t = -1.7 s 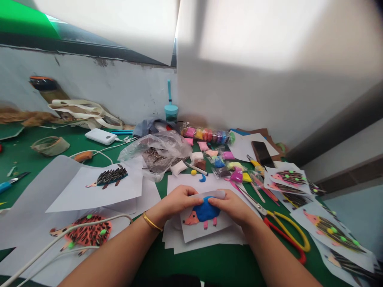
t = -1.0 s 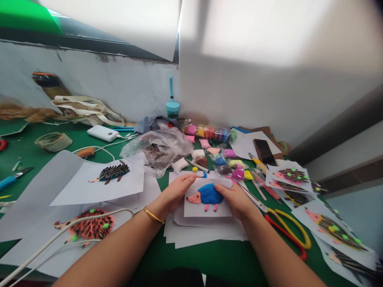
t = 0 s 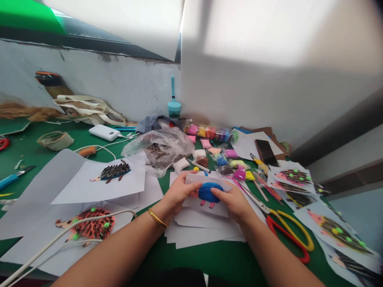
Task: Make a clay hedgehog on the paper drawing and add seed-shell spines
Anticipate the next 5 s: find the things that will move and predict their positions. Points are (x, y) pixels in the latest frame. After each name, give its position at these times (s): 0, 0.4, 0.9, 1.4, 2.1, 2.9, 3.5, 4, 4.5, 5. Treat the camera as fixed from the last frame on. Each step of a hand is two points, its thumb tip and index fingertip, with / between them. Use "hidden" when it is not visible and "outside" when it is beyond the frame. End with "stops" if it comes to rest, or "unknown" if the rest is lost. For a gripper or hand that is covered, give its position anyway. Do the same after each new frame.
paper card with blue clay hedgehog: (208, 195) (213, 183) (205, 186) (207, 195) (209, 194) (210, 197) (209, 195) (209, 191) (210, 187) (209, 184)
left hand: (204, 180)/(198, 173) (197, 177)/(204, 174) (200, 178)/(202, 176) (209, 188)/(207, 179) (208, 186)/(209, 183) (211, 192)/(210, 188) (212, 195)/(211, 188) (211, 195)/(211, 188) (210, 193)/(209, 190) (212, 196)/(208, 185)
right hand: (211, 188)/(208, 182) (224, 176)/(218, 171) (215, 188)/(207, 177) (210, 195)/(207, 195) (214, 189)/(209, 188) (213, 189)/(208, 185) (214, 186)/(209, 186) (213, 189)/(207, 188) (211, 193)/(206, 188) (211, 190)/(203, 189)

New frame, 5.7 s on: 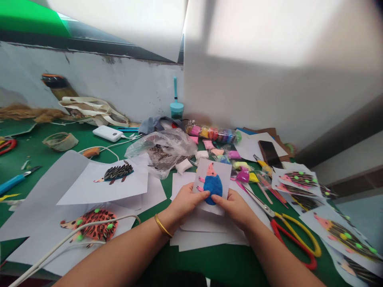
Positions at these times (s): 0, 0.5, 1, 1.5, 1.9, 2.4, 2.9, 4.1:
paper card with blue clay hedgehog: (212, 186) (213, 188) (211, 189) (209, 193) (211, 201) (211, 200) (212, 191) (214, 187)

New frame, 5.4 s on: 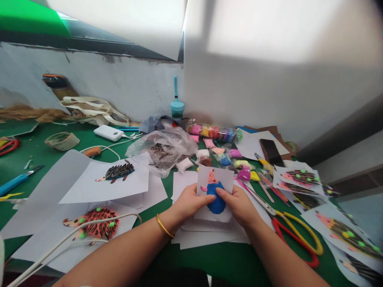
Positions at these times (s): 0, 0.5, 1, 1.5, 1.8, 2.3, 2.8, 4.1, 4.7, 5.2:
paper card with blue clay hedgehog: (214, 194) (222, 190) (216, 201) (212, 204) stops
small plastic packet of blue clay: (225, 161) (225, 161) (225, 161) (225, 161) (225, 161) (225, 161) (225, 161) (217, 183) stops
left hand: (217, 197)/(215, 188) (186, 169)/(188, 166) (216, 206)/(218, 197) (226, 226)/(227, 201) (231, 235)/(231, 204) (217, 236)/(216, 192) (207, 177)/(209, 178) (208, 180)/(209, 178) (208, 183)/(212, 182) (209, 182)/(209, 180)
right hand: (217, 188)/(211, 184) (230, 182)/(226, 183) (231, 185)/(223, 178) (226, 191)/(224, 194) (226, 190)/(223, 193) (224, 189)/(222, 190) (225, 185)/(222, 186) (217, 186)/(212, 176) (214, 189)/(208, 179) (215, 188)/(209, 177)

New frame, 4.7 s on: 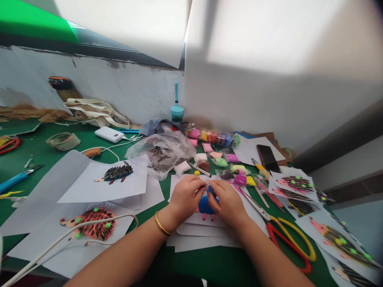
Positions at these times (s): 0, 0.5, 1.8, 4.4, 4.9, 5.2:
small plastic packet of blue clay: (211, 191) (211, 188) (209, 188) (223, 182) stops
left hand: (205, 187)/(209, 186) (206, 186)/(206, 184) (205, 186)/(202, 189) (172, 129)/(169, 128) unknown
right hand: (210, 193)/(205, 183) (211, 192)/(205, 180) (206, 194)/(204, 181) (221, 181)/(218, 177) stops

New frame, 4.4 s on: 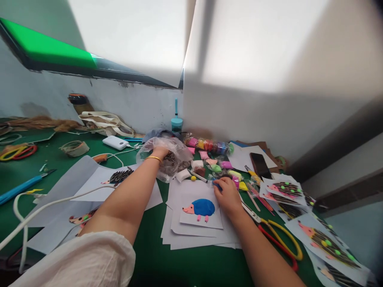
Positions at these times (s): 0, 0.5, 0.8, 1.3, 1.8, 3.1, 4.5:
handful of dark seed shells: hidden hidden (163, 156) (195, 181) hidden (197, 185) (197, 185)
right hand: (216, 186)/(214, 183) (216, 186)/(213, 183) (216, 186)/(213, 184) (213, 188)/(209, 187) (216, 190)/(209, 183) (217, 192)/(213, 191) (208, 197)/(203, 197)

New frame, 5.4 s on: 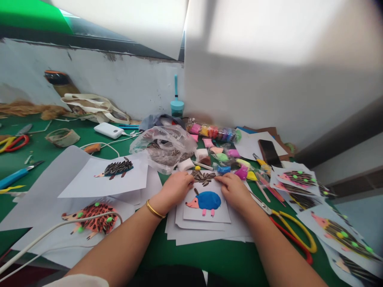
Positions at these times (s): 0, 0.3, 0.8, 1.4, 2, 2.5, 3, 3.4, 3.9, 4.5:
left hand: (192, 185)/(193, 185) (197, 190)/(198, 191) (195, 183)/(195, 181) (206, 188)/(206, 178) (207, 193)/(207, 189) (220, 206)/(217, 209) (210, 185)/(210, 182) (207, 186)/(207, 188) (198, 196)/(194, 187) (192, 189)/(190, 187)
right hand: (224, 185)/(214, 178) (217, 187)/(215, 185) (219, 186)/(218, 188) (210, 190)/(206, 189) (216, 182)/(213, 183) (216, 182)/(215, 184) (216, 182)/(213, 175) (211, 189)/(210, 187) (218, 181)/(217, 182) (217, 184)/(215, 183)

